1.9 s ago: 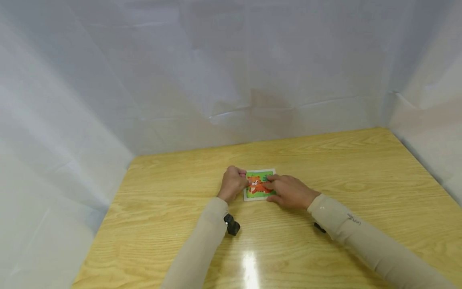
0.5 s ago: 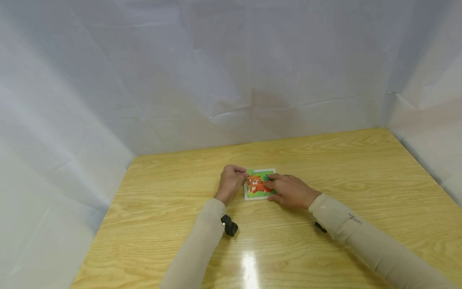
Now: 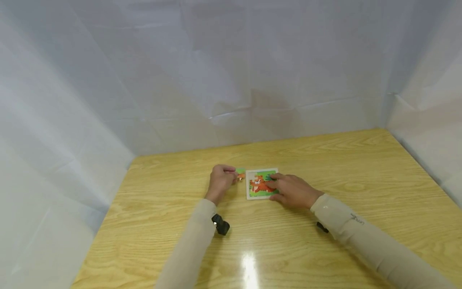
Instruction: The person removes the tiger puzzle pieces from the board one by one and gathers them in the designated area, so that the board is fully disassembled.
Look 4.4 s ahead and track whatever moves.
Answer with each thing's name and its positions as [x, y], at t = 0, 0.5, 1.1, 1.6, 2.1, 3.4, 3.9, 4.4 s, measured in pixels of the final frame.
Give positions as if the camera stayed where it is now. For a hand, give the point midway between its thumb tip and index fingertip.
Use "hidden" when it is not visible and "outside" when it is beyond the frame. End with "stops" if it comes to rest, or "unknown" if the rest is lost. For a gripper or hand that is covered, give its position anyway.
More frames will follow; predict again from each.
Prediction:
green and orange tiger ear puzzle piece: [240, 174] [222, 176] [214, 179] stops
left hand: [230, 171] [214, 173] [205, 175] [205, 176] [205, 177] [243, 180] [247, 183] [246, 184]

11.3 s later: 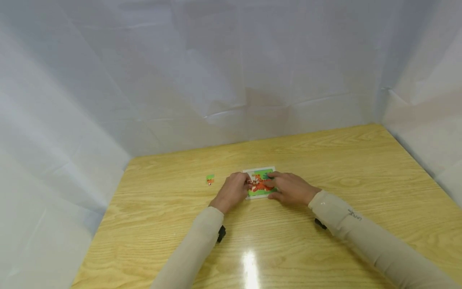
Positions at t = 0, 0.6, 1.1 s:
orange and white tiger face puzzle piece: [251, 181] [249, 181] [229, 180]
left hand: [245, 184] [243, 183] [223, 182]

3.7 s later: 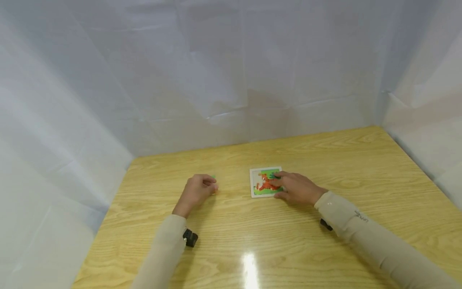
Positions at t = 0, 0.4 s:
left hand: [212, 183] [234, 183]

